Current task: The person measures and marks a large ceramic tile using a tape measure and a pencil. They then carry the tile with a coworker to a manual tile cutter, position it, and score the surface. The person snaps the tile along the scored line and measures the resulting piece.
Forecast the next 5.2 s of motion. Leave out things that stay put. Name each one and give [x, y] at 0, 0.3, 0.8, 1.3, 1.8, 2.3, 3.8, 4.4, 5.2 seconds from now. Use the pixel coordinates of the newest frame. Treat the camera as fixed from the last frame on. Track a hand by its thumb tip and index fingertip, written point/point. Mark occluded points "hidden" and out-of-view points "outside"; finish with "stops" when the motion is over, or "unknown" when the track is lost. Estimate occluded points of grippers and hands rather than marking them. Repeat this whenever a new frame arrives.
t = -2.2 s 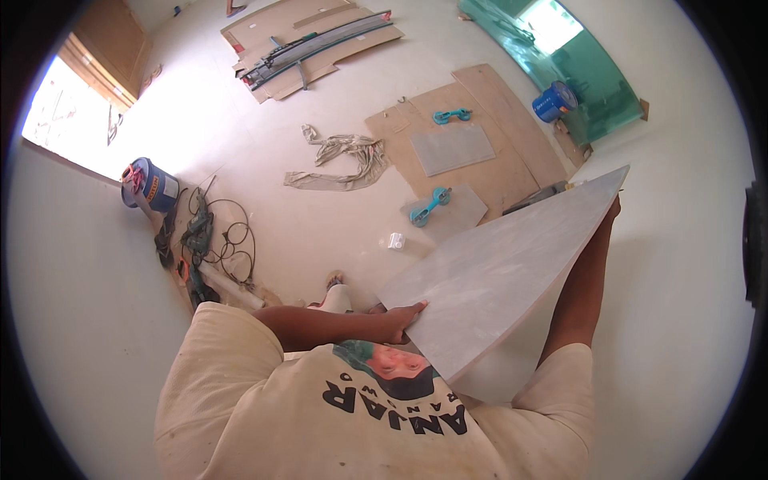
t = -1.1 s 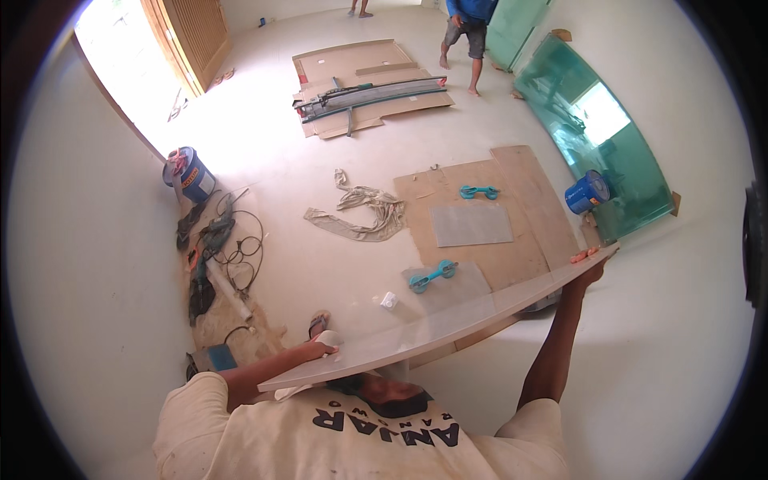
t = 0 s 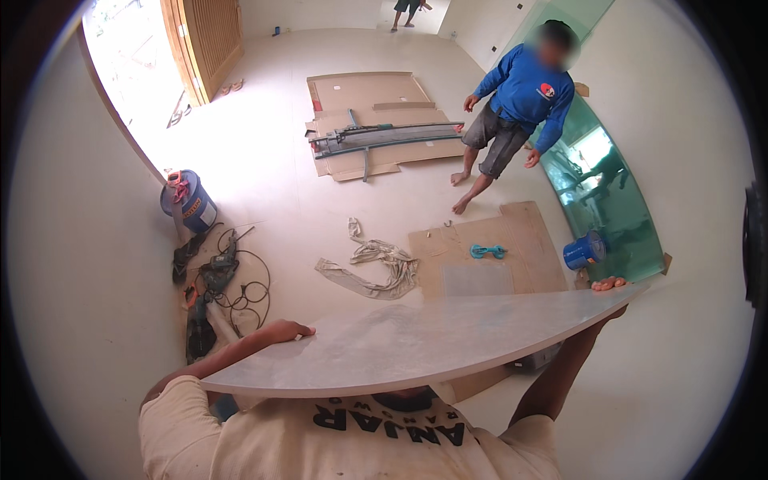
large gray ceramic tile: [420, 342] [421, 296] [399, 216] [398, 156] [399, 132] [397, 118] [409, 104] [416, 114] [426, 141]
left hand: [315, 333]/[301, 337] [310, 296]/[294, 307] [305, 230]/[291, 247] [310, 167]/[298, 183] [324, 128]/[313, 143] [330, 110]/[318, 124] [357, 110]/[350, 121] [365, 126]/[358, 136] [376, 157]/[373, 168]
right hand: [630, 285]/[617, 283] [610, 239]/[599, 235] [581, 172]/[571, 170] [555, 132]/[546, 130] [539, 127]/[531, 125] [529, 131]/[521, 128] [523, 112]/[516, 111] [525, 127]/[514, 120] [534, 171]/[527, 173]

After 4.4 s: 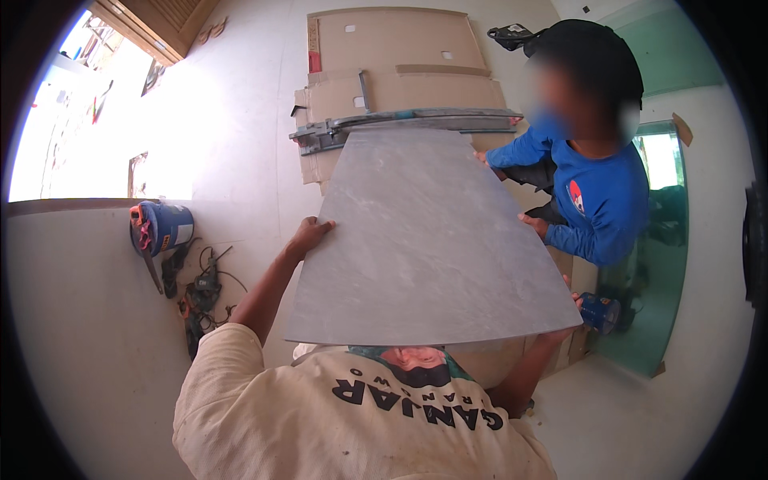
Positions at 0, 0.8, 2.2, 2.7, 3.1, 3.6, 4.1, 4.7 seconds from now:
large gray ceramic tile: [420, 222] [432, 244] [430, 253] [422, 237] [414, 225] [409, 212] [408, 202] [404, 179]
left hand: [334, 222]/[326, 226] [347, 273]/[345, 278] [380, 307]/[376, 309] [368, 277]/[363, 285] [361, 260]/[357, 268] [354, 244]/[349, 249] [352, 237]/[347, 242] [350, 210]/[343, 216]
right hand: [583, 301]/[575, 287] [561, 326]/[554, 317] [524, 324]/[522, 331] [504, 301]/[501, 308] [487, 285]/[486, 290] [472, 272]/[472, 275] [468, 265]/[467, 269] [466, 240]/[464, 244]

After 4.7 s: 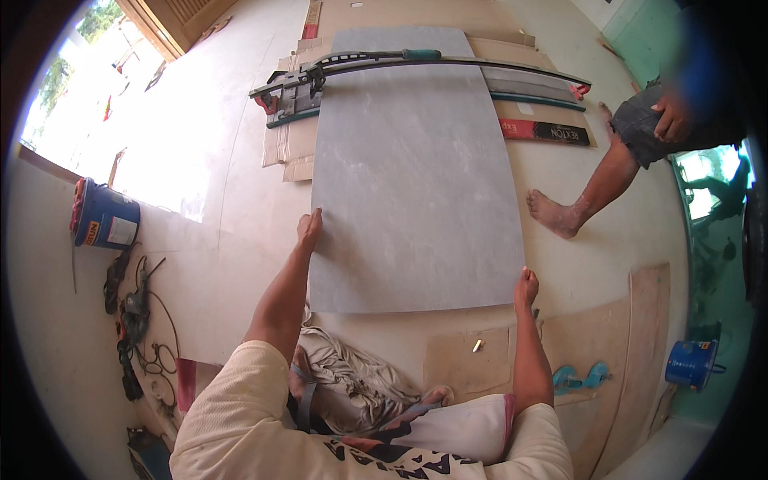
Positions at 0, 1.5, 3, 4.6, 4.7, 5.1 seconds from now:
large gray ceramic tile: [412, 154] [409, 151] [402, 122] [368, 84] [369, 81] [377, 85]
tile cutter sliding lever with teal grip: [374, 55] [374, 55] [374, 55] [374, 55] [374, 55] [336, 65]
left hand: [319, 208]/[314, 221] [327, 274]/[326, 281] [314, 285]/[319, 288] [317, 197]/[319, 204] [317, 197]/[318, 204] [296, 217]/[298, 228]
right hand: [526, 267]/[522, 277] [516, 253]/[516, 257] [523, 248]/[521, 259] [454, 95]/[456, 97] [436, 80]/[437, 78] [382, 71]/[381, 61]

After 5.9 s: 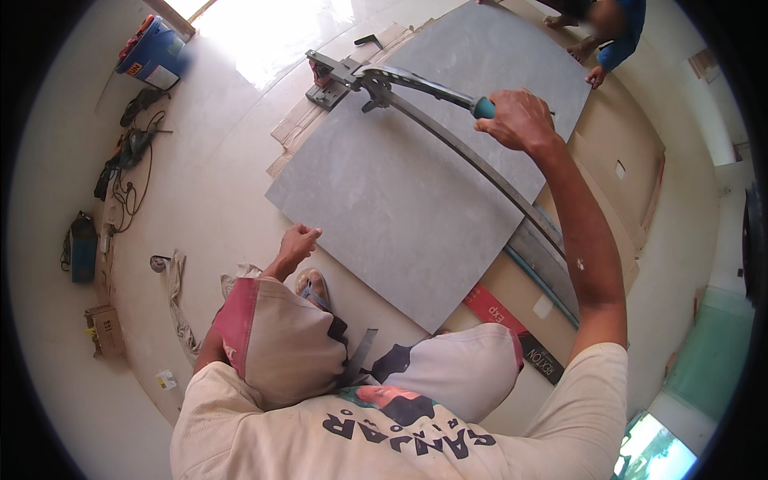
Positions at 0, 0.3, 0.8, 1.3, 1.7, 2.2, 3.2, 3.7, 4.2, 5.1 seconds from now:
tile cutter sliding lever with teal grip: [432, 88] [508, 144] [583, 229] [617, 304] [618, 325] [587, 290] [587, 290] [587, 290] hidden hidden
left hand: [318, 232]/[311, 238] [325, 255]/[324, 265] [339, 254]/[339, 268] [329, 245]/[326, 260] [327, 242]/[324, 256] [336, 248]/[337, 259] [349, 237]/[350, 245] [348, 235]/[348, 243] [346, 235]/[347, 244] [289, 184]/[287, 203]
right hand: [481, 126]/[500, 117] [572, 205]/[586, 195] [632, 291]/[641, 275] [643, 354]/[651, 339] [643, 345]/[643, 339] [551, 179]/[550, 187] [550, 167]/[551, 173] [549, 167]/[550, 173] [549, 167]/[549, 173] [555, 170]/[552, 176]

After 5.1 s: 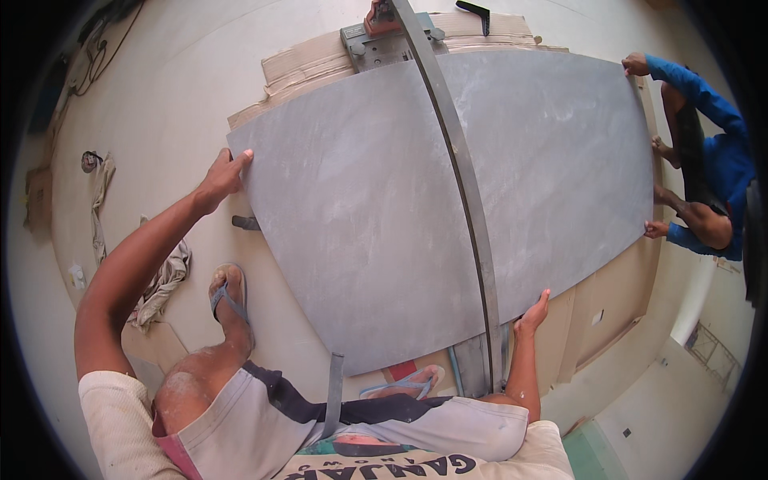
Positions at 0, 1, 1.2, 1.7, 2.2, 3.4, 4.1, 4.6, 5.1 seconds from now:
large gray ceramic tile: [454, 192] [443, 189] [443, 190] [443, 192] [440, 187] [448, 198] [449, 256] [470, 246] [465, 244]
left hand: [252, 148]/[242, 163] [256, 149]/[244, 158] [256, 149]/[246, 156] [257, 147]/[248, 154] [257, 149]/[247, 155] [258, 147]/[245, 153] [257, 145]/[227, 147] [350, 227]/[305, 181] [345, 225]/[304, 178]
right hand: [550, 291]/[541, 286] [553, 295]/[545, 288] [553, 295]/[546, 287] [554, 295]/[547, 286] [554, 296]/[549, 287] [555, 293]/[543, 283] [551, 284]/[541, 276] [546, 283]/[536, 274] [543, 282]/[524, 288]

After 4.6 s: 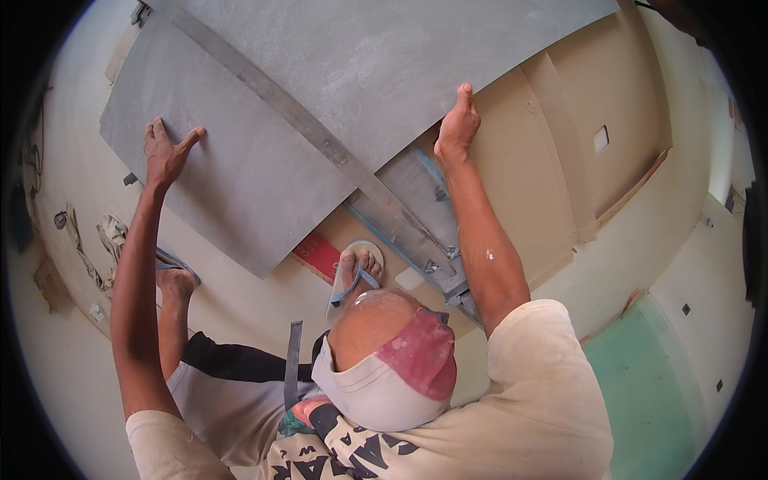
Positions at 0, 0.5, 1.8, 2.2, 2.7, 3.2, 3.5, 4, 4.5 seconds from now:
large gray ceramic tile: [318, 78] [311, 79] [293, 60] [282, 77] [289, 82] [296, 91] [300, 89] [297, 92] [335, 108]
left hand: [197, 131]/[154, 120] [195, 132]/[153, 118] [213, 108]/[174, 94] [189, 142]/[168, 119] [188, 159]/[157, 158] [205, 228]/[215, 221] [203, 231]/[213, 218] [205, 231]/[215, 217] [209, 220]/[222, 212]
right hand: [470, 85]/[463, 85] [463, 84]/[445, 104] [333, 311]/[330, 300] [352, 285]/[347, 279] [489, 148]/[479, 146] [438, 77]/[434, 94] [433, 77]/[437, 101] [432, 77]/[439, 101] [444, 73]/[445, 85]

